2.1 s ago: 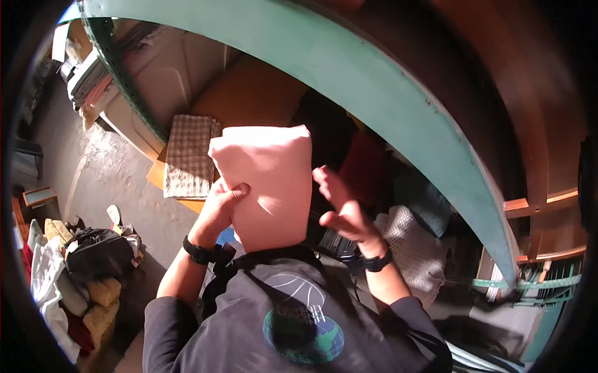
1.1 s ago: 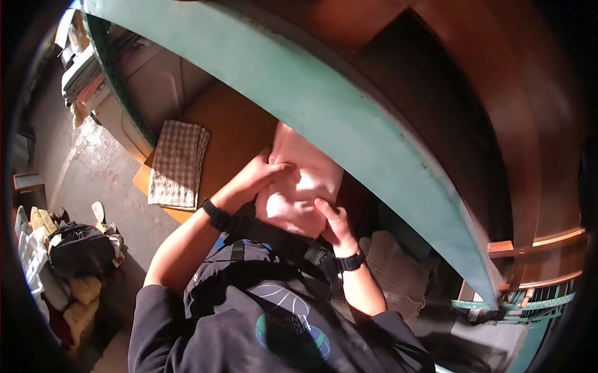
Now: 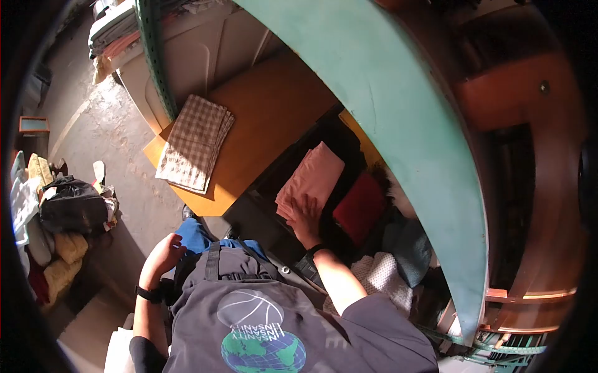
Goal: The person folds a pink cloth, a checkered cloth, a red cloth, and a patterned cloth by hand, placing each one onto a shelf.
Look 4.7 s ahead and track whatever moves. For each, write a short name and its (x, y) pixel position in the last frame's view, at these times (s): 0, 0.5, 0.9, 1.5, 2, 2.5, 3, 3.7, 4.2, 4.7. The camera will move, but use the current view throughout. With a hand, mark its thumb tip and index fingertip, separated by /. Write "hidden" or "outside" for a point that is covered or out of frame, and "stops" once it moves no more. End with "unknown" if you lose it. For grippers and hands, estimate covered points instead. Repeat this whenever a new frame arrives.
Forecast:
pink cloth: (311, 180) (318, 164) stops
red knitted cloth: (360, 206) (360, 206) (362, 213) (366, 224) (369, 236) (279, 226) (193, 174) (167, 163) (190, 216) (243, 232)
left hand: (185, 250)/(181, 240) (177, 259)/(172, 247) (183, 250)/(180, 237) (190, 242)/(187, 228) (204, 239)/(204, 224) (213, 207)/(230, 195) (168, 236)/(193, 177) (146, 175)/(159, 161) (162, 209)/(182, 197) (208, 222)/(227, 206)
right hand: (290, 219)/(292, 198) (301, 187)/(302, 168) (326, 204)/(332, 191) (357, 219)/(364, 211) (383, 228)/(391, 213) (342, 208)/(331, 197) (183, 172)/(200, 154) (164, 199)/(189, 159) (209, 232)/(215, 189) (277, 264)/(293, 240)

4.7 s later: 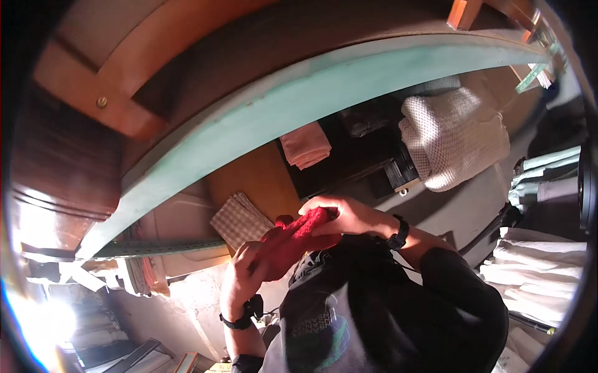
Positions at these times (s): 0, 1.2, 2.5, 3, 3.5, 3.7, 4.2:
red knitted cloth: (294, 241) (317, 182) (298, 168) (263, 165) (301, 230) (306, 232) (314, 173)
left hand: (269, 263)/(264, 246) (284, 253)/(274, 239) (293, 289)/(287, 284) (279, 272)/(256, 260) (293, 250)/(282, 230) (304, 254)/(301, 231) (271, 152)/(271, 141)
right hand: (314, 235)/(301, 214) (319, 170)/(307, 161) (315, 156)/(314, 150) (274, 156)/(269, 150) (315, 226)/(304, 217) (338, 243)/(326, 226) (333, 140)/(322, 129)

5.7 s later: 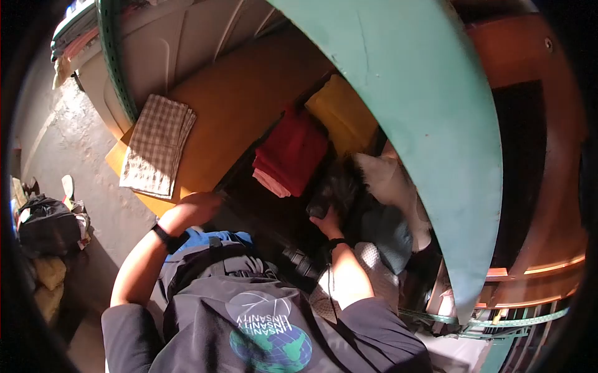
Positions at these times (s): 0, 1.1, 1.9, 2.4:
brown and gray patterned cloth: (333, 189) (314, 237) (88, 107) (103, 135)
left hand: (213, 207)/(215, 204) (178, 224)/(181, 210) (126, 195)/(139, 139) (81, 153)/(116, 121)
right hand: (311, 217)/(333, 201) (332, 239)/(333, 235) (126, 161)/(156, 132) (177, 210)/(195, 157)

